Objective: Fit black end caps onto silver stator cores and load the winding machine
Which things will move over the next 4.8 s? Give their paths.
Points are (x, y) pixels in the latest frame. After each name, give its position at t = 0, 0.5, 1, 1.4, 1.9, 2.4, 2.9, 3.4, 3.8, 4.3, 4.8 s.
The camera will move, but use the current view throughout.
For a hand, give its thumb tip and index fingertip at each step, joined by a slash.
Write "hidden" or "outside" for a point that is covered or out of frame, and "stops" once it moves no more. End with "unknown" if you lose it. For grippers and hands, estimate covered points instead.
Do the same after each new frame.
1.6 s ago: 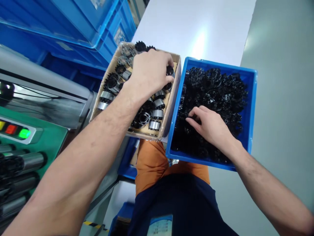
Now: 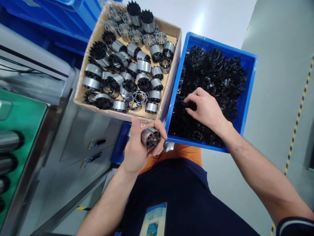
silver stator core: (150, 138) (175, 126) (183, 130) (184, 131) (167, 119) (183, 128) (166, 103) (163, 75) stops
silver stator core: hidden hidden hidden hidden hidden hidden hidden hidden hidden (174, 82) (179, 132)
black plastic end cap: (189, 105) (190, 125) (192, 132) (192, 133) (168, 126) hidden hidden hidden hidden hidden hidden
black plastic end cap: hidden (212, 121) (210, 132) (204, 134) (198, 128) (190, 128) hidden hidden hidden hidden hidden
left hand: (136, 108)/(163, 142) (180, 119)/(190, 111) (186, 129)/(199, 114) (190, 132)/(196, 102) (169, 106)/(172, 111) (177, 115)/(194, 117) (180, 101)/(176, 90) (169, 45)/(162, 35) (174, 38)/(164, 38) (183, 54)/(178, 76) (210, 145)/(189, 128)
right hand: (188, 108)/(183, 102) (188, 136)/(198, 124) (187, 147)/(195, 135) (183, 142)/(189, 137) (194, 145)/(202, 119) (186, 139)/(189, 122) (187, 126)/(190, 104) (195, 126)/(190, 122) (201, 123)/(198, 125) (211, 105)/(203, 97) (203, 123)/(202, 119)

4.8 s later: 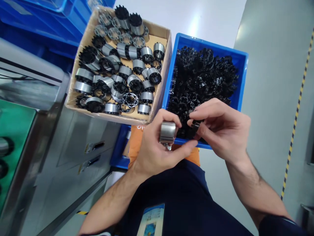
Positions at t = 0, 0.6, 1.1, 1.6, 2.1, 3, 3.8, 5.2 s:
silver stator core: (168, 132) (168, 127) (172, 134) (159, 130) (172, 128) (131, 59) hidden hidden
silver stator core: hidden (166, 147) hidden hidden hidden hidden hidden (155, 140)
stator core with black caps: (136, 24) (136, 24) (136, 24) (136, 24) (136, 24) (136, 24) (129, 48) hidden
black plastic end cap: (195, 127) (188, 129) (180, 134) hidden hidden hidden hidden hidden
black plastic end cap: hidden (203, 134) (197, 134) (191, 133) (185, 130) hidden hidden hidden
left hand: (198, 144)/(178, 128) (160, 118)/(179, 123) (167, 128)/(185, 116) (160, 108)/(167, 121) (168, 117)/(182, 121) (146, 57)/(140, 60) (142, 52)/(130, 40) (168, 118)/(167, 120)
right hand: (192, 122)/(188, 118) (178, 145)/(196, 120) (172, 151)/(183, 130) (185, 139)/(190, 130) (185, 125)/(184, 119) (186, 114)/(182, 99) (186, 119)/(179, 110) (194, 104)/(193, 89)

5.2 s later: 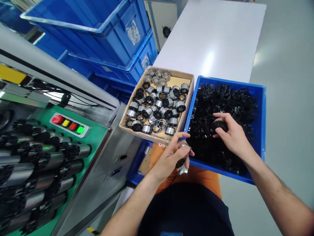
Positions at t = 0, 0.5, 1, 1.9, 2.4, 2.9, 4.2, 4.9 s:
silver stator core: (181, 159) (189, 150) (186, 144) (194, 149) (180, 149) (193, 150) hidden hidden
silver stator core: hidden hidden (192, 160) hidden hidden (192, 165) hidden (194, 148)
black plastic end cap: (220, 126) (210, 144) (207, 146) (202, 149) hidden hidden hidden hidden
black plastic end cap: hidden (223, 155) (224, 169) (213, 157) (207, 150) (202, 152) hidden hidden
black plastic end cap: hidden (230, 167) (230, 173) (224, 173) (226, 169) (216, 171) (213, 139) (207, 151)
black plastic end cap: hidden (236, 163) (234, 169) (230, 172) (234, 168) (221, 170) (228, 146) (219, 158)
left hand: (193, 141)/(189, 141) (209, 153)/(207, 145) (195, 147)/(198, 144) (197, 148)/(207, 146) (206, 147)/(194, 145) (189, 141)/(201, 145) unknown
right hand: (213, 128)/(211, 115) (207, 157)/(203, 137) (202, 167)/(209, 146) (203, 161)/(206, 147) (211, 156)/(204, 148) (200, 167)/(206, 145) (208, 145)/(219, 138) (206, 148)/(206, 141)

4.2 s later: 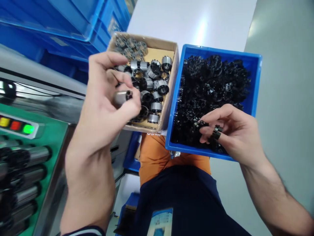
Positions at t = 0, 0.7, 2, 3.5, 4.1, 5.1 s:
silver stator core: hidden (178, 138) (164, 137) (168, 121) (155, 53) (155, 53)
black plastic end cap: (200, 126) (191, 141) hidden hidden hidden hidden
black plastic end cap: (216, 132) (206, 148) (206, 141) (176, 122) hidden hidden
right hand: (194, 132)/(206, 124) (191, 137)/(190, 129) (197, 137)/(193, 125) (184, 140)/(181, 129) (190, 120)/(185, 119) (193, 149)/(195, 120)

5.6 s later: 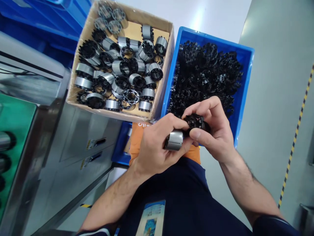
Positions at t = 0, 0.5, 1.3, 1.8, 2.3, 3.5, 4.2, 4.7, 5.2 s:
silver stator core: (175, 140) (161, 132) (170, 133) (171, 139) (163, 134) (177, 134) (130, 22) stops
silver stator core: hidden hidden hidden hidden hidden (174, 149) (137, 117) (102, 87) (158, 141)
black plastic end cap: (194, 123) (184, 131) (180, 132) hidden hidden hidden hidden hidden hidden
black plastic end cap: hidden hidden (197, 135) (201, 142) (185, 134) (185, 134) hidden hidden hidden
black plastic end cap: hidden hidden hidden hidden hidden hidden hidden (191, 110) (180, 137)
left hand: (197, 140)/(185, 135) (185, 136)/(178, 128) (176, 132)/(181, 110) (195, 140)/(188, 134) (183, 130)/(182, 122) (177, 127)/(189, 116) (137, 33)/(125, 9) (123, 85)/(110, 75) (158, 121)/(174, 128)
right hand: (186, 132)/(193, 115) (184, 138)/(184, 133) (169, 148)/(178, 129) (159, 157)/(168, 120) (177, 147)/(186, 144) (177, 148)/(185, 131) (188, 117)/(183, 117) (190, 110)/(189, 109) (185, 129)/(171, 120)

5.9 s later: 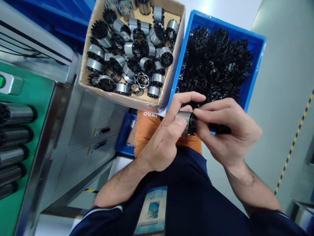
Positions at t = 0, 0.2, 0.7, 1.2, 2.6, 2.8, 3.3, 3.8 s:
silver stator core: (184, 123) (185, 118) (172, 130) (180, 121) (144, 4) outside hidden hidden
black plastic end cap: (192, 123) (195, 116) hidden hidden hidden hidden hidden hidden
black plastic end cap: (221, 128) (213, 126) (196, 121) (201, 120) hidden hidden hidden hidden
left hand: (192, 118)/(202, 99) (200, 125)/(203, 111) (206, 127)/(186, 128) (173, 109)/(187, 117) (150, 19)/outside (143, 39)/(138, 22) (86, 180)/(94, 170) outside
right hand: (195, 116)/(193, 120) (208, 109)/(201, 110) (190, 136)/(201, 113) (200, 114)/(199, 110) (197, 106)/(194, 104) (193, 108)/(190, 107) (178, 122)/(178, 120) (171, 135)/(178, 116)

